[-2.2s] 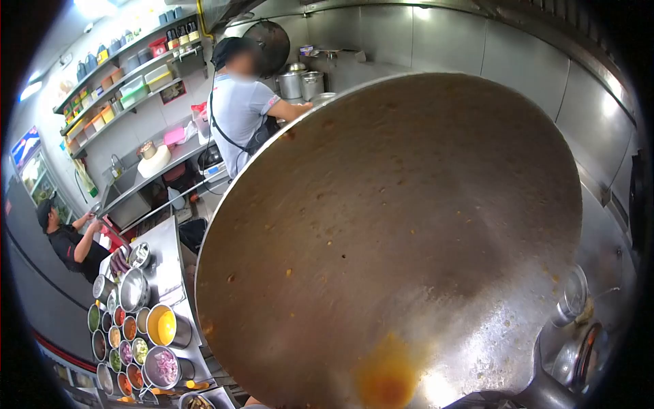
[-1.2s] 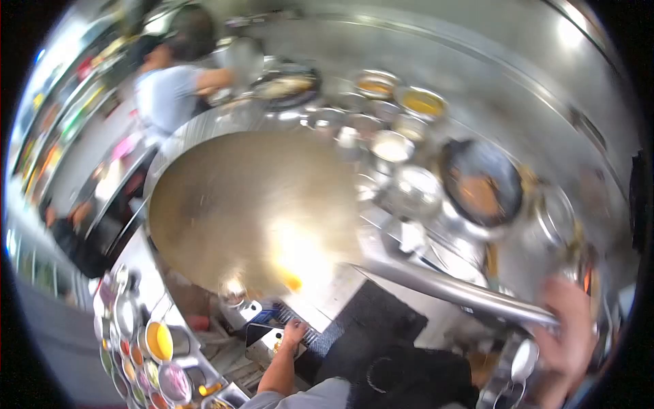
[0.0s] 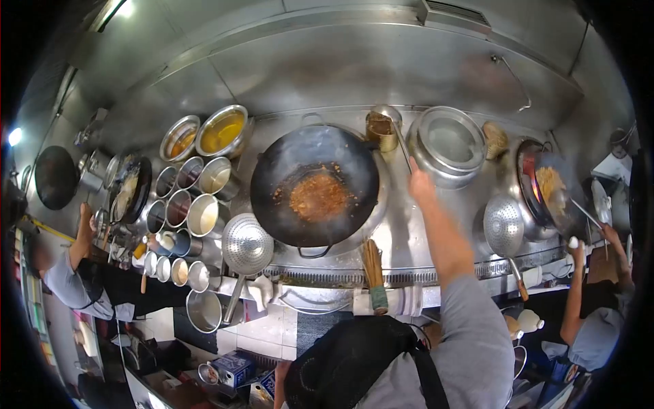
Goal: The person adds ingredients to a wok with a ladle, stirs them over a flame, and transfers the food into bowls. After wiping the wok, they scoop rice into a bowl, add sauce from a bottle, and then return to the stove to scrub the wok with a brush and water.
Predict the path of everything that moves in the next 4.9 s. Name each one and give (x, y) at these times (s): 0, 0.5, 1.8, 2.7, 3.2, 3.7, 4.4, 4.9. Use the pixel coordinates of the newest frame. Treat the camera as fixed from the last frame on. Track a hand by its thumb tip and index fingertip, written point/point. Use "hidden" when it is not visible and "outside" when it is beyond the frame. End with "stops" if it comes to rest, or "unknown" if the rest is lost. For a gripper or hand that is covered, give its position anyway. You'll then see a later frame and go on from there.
long steel ladle: (399, 138) hidden (248, 170) (224, 203) (214, 209) (219, 205) (226, 202) (220, 208)
left hand: (295, 363)/(294, 364) (280, 344)/(284, 347) (223, 220)/(213, 209) (208, 195)/(207, 192) (211, 194)/(207, 195) (206, 209)/(206, 208) (214, 211)/(214, 211) (194, 209)/(192, 208)
right hand: (411, 173)/(414, 154) (457, 177)/(457, 177) (283, 222)/(287, 203) (254, 229)/(258, 217) (242, 231)/(243, 223) (246, 229)/(248, 221) (250, 229)/(256, 218) (253, 232)/(253, 225)

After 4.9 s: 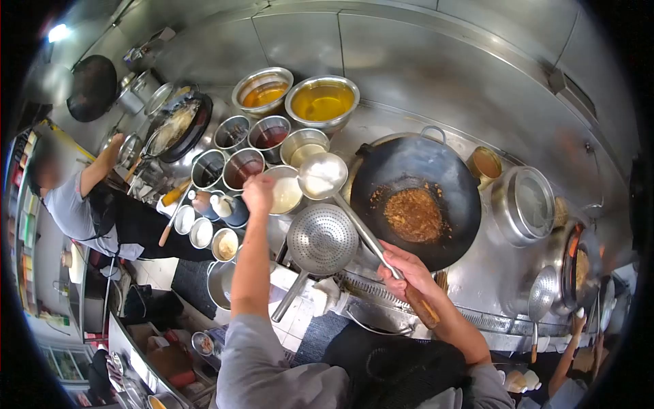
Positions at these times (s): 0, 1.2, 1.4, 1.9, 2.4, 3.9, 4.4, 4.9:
long steel ladle: (343, 204) (445, 221) (453, 246) (433, 233) (425, 270) (437, 219) (482, 251) (473, 219)
small steel bowl: hidden outside outside outside outside (385, 270) (422, 182) (392, 213)
left hand: (273, 180)/(271, 178) (368, 348)/(354, 332) (317, 386)/(298, 379) outside outside (359, 290)/(354, 276) (396, 195)/(400, 187) (365, 218)/(360, 207)
right hand: (388, 252)/(378, 238) (454, 260)/(457, 240) (466, 286)/(468, 268) (454, 262)/(454, 246) (437, 292)/(436, 281) (450, 267)/(446, 250) (508, 306)/(503, 284) (496, 279)/(496, 257)

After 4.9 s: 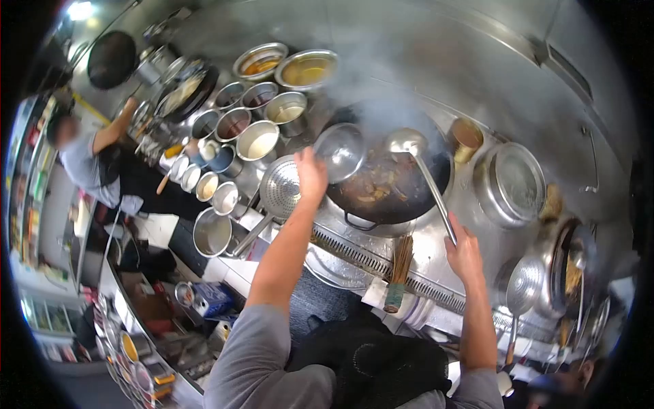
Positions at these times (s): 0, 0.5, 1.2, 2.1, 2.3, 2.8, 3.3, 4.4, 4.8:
long steel ladle: (422, 167) (393, 207) (398, 183) (419, 176) (399, 181) (409, 216) (383, 235) (392, 254) (382, 199)
black wok: (386, 164) (386, 164) (386, 164) (386, 164) (386, 164) (376, 173) (371, 204) (374, 204) (381, 178)
white cloth: (284, 240) (284, 240) (284, 240) (311, 230) (335, 231) (346, 251) (337, 290) (347, 266) (349, 256)
small steel bowl: (338, 153) (179, 379) hidden hidden hidden hidden hidden hidden hidden
left hand: (317, 160)/(313, 150) (197, 381)/(194, 381) (272, 251)/(266, 246) (308, 221)/(314, 217) (329, 211)/(345, 217) (348, 248)/(353, 245) (344, 282)/(349, 278) (355, 250)/(359, 252) (357, 244)/(360, 239)
right hand: (451, 238)/(451, 211) (441, 242)/(426, 221) (423, 235)/(424, 213) (419, 229)/(429, 216) (401, 207)/(410, 191) (436, 305)/(443, 281) (419, 297)/(420, 274) (452, 313)/(448, 293) (411, 284)/(416, 260)

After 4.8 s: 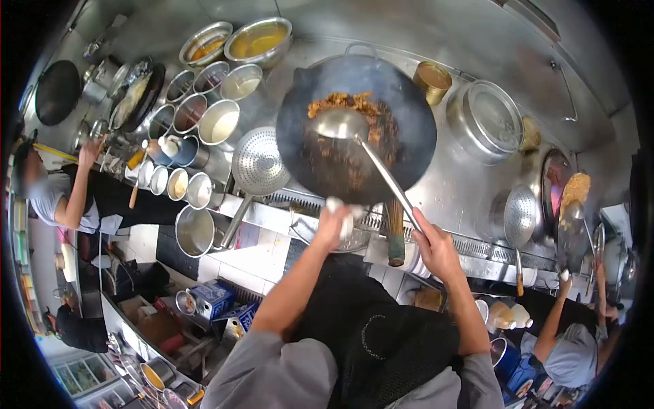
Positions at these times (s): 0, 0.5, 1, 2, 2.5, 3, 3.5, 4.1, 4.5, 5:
long steel ladle: (366, 149) (377, 120) (253, 45) (368, 204) (347, 198) (351, 198) (369, 161) (368, 167) (398, 225) (349, 349)
black wok: (357, 130) (357, 117) (350, 114) (345, 171) (339, 161) (346, 154) (346, 159) (346, 151) (347, 178) (366, 291)
white cloth: (341, 217) (353, 190) (354, 190) (326, 258) (315, 253) (318, 240) (322, 248) (308, 233) (274, 238) (269, 298)
left hand: (347, 202)/(349, 197) (356, 184)/(347, 180) (360, 176)/(349, 178) (337, 243)/(340, 243) (331, 236)/(334, 233) (325, 222)/(331, 218) (333, 235)/(336, 234) (319, 222)/(322, 219) (290, 233)/(293, 226) (282, 294)/(289, 284)
right hand: (416, 231)/(416, 205) (407, 189)/(411, 168) (281, 59)/(277, 48) (420, 270)/(416, 246) (406, 259)/(399, 236) (415, 260)/(408, 235) (403, 255)/(408, 231) (390, 233)/(396, 212) (370, 307)/(388, 295) (288, 393)/(307, 391)

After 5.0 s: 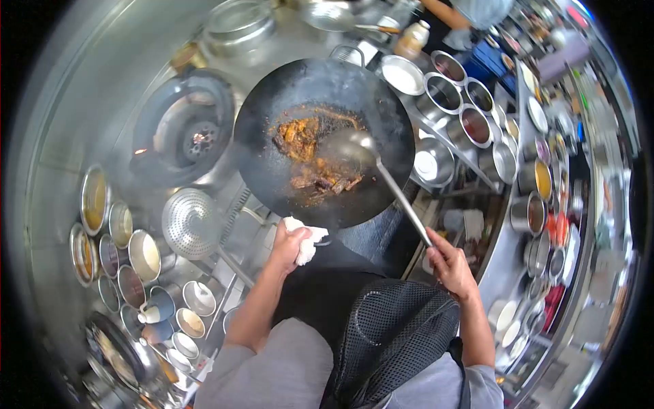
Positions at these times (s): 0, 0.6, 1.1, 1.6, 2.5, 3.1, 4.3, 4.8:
long steel ladle: (382, 169) (440, 251) (458, 244) (488, 290) (507, 335) (508, 343) (520, 278) (496, 283)
black wok: (325, 143) (439, 204) (456, 228) (493, 245) (517, 253) (512, 256) (508, 255) (485, 222)
white cloth: (307, 240) (387, 268) (385, 260) (427, 257) (466, 262) (462, 262) (449, 257) (417, 237)
left hand: (308, 229)/(301, 221) (393, 261)/(391, 246) (396, 256)/(398, 241) (436, 256)/(439, 250) (472, 260)/(474, 256) (470, 260)/(471, 257) (457, 257)/(460, 247) (426, 236)/(435, 221)
right hand: (430, 249)/(431, 228) (452, 313)/(444, 301) (455, 308)/(445, 292) (453, 346)/(458, 328) (468, 351)/(479, 352) (471, 354)/(480, 357) (474, 327)/(493, 320) (449, 326)/(468, 320)

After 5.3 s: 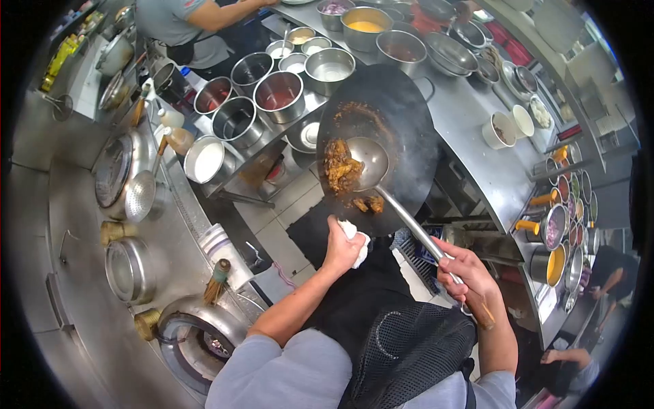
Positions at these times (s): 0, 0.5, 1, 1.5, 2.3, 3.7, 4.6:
long steel ladle: (386, 194) (398, 160) (461, 154) (545, 129) (532, 186) (533, 194) (476, 135)
black wok: (376, 151) (387, 139) (418, 123) (443, 109) (435, 115) (468, 153) (451, 131)
white cloth: (355, 243) (358, 232) (382, 210) (407, 186) (391, 190) (399, 217) (387, 197)
left hand: (358, 231)/(341, 217) (360, 220)/(348, 204) (385, 198)/(380, 190) (411, 171)/(408, 168) (396, 177)/(393, 173) (409, 207)/(409, 193) (396, 189)/(396, 170)
right hand: (442, 258)/(432, 237) (450, 229)/(435, 208) (490, 226)/(479, 205) (551, 180)/(544, 169) (515, 231)/(525, 221) (504, 229)/(519, 222) (478, 226)/(492, 201)

